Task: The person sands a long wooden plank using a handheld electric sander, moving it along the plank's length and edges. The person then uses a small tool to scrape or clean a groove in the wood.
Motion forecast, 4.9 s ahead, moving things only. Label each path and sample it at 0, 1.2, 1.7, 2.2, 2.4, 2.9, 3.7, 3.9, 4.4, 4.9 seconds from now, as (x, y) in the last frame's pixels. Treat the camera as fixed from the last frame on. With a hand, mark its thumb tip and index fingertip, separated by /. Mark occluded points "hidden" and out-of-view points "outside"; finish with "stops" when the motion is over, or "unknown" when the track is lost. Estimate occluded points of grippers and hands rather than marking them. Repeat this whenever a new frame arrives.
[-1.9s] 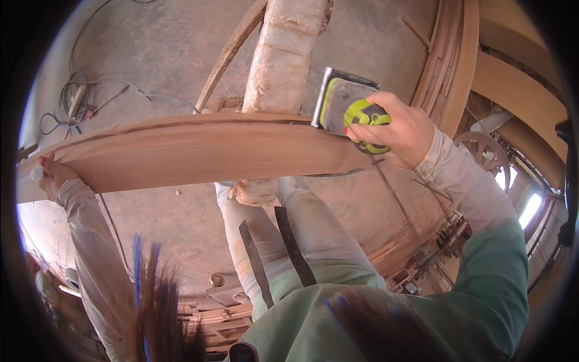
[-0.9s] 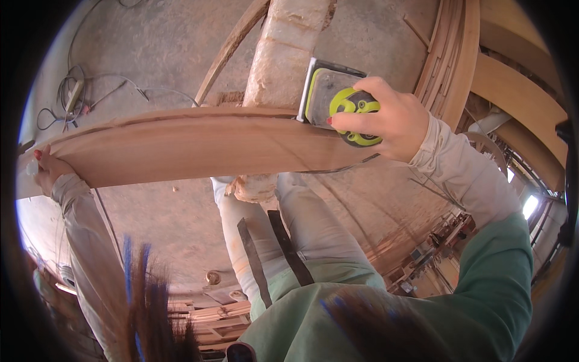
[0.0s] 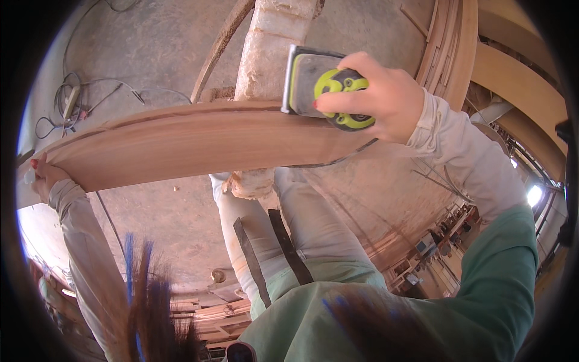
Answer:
green and gray electric sander: (326, 88) (398, 112) (381, 153) (377, 144) (380, 146) (389, 149) (439, 207) (433, 183) (433, 179) (295, 70)
small white glue bottle: (30, 176) (34, 185) (47, 170) (58, 158) (58, 158) (52, 154) (144, 260) (139, 275) (159, 297) (135, 310)
left hand: (38, 159)/(45, 157) (39, 161)/(47, 160) (50, 153)/(51, 165) (62, 147)/(58, 159) (61, 151)/(58, 162) (54, 150)/(53, 162) (152, 254)/(146, 248) (144, 271)/(143, 263) (165, 295)/(160, 282) (131, 304)/(129, 296)
right hand: (353, 113)/(320, 109) (424, 139)/(446, 109) (398, 177)/(421, 152) (390, 171)/(413, 147) (388, 170)/(415, 146) (379, 162)/(410, 139) (374, 153)/(403, 120) (390, 155)/(420, 131) (388, 151)/(421, 124) (287, 72)/(323, 37)

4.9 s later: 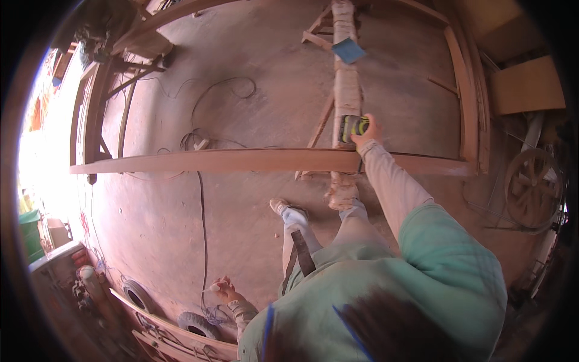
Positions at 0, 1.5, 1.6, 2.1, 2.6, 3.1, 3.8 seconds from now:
small white glue bottle: (214, 288) (162, 287) (152, 284) (122, 266) (95, 234) (82, 213) (83, 232)
small wooden-handled chisel: hidden hidden hidden hidden (88, 142) (88, 142) (112, 129)
left hand: (216, 279)/(215, 277) (160, 281)/(163, 283) (150, 279)/(152, 280) (120, 260)/(123, 262) (93, 229)/(97, 231) (81, 210)/(85, 211) (81, 227)/(86, 229)
right hand: (353, 136)/(366, 115) (183, 150)/(185, 142) (167, 159)/(169, 150) (144, 156)/(146, 151) (116, 150)/(118, 145) (98, 169)/(100, 166) (110, 137)/(112, 134)

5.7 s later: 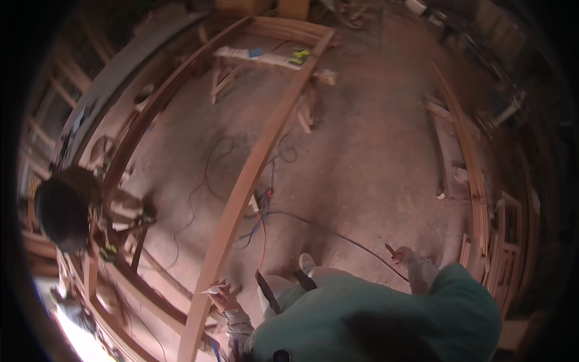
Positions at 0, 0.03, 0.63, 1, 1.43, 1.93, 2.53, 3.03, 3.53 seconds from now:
green and gray electric sander: (299, 57) (299, 57) (299, 57) (299, 57) (299, 57) (299, 57) (299, 57) (304, 57) (294, 70)
small white glue bottle: (214, 290) (213, 279) (256, 145) (270, 97) (294, 87) (305, 73) (312, 63) (311, 60) (304, 73)
small wooden-handled chisel: (391, 251) (394, 253) (396, 223) (396, 194) (401, 117) (391, 100) (351, 54) (296, 50) (312, 51)
left hand: (215, 290)/(213, 284) (217, 278)/(214, 272) (261, 144)/(258, 142) (277, 95)/(272, 97) (301, 86)/(296, 88) (309, 73)/(307, 71) (314, 62)/(313, 64) (313, 58)/(313, 61) (305, 72)/(303, 74)
right hand: (390, 260)/(392, 258) (393, 262)/(394, 261) (395, 231)/(395, 236) (395, 202)/(396, 207) (401, 122)/(403, 125) (396, 107)/(396, 107) (357, 57)/(357, 57) (300, 52)/(299, 55) (318, 50)/(314, 52)

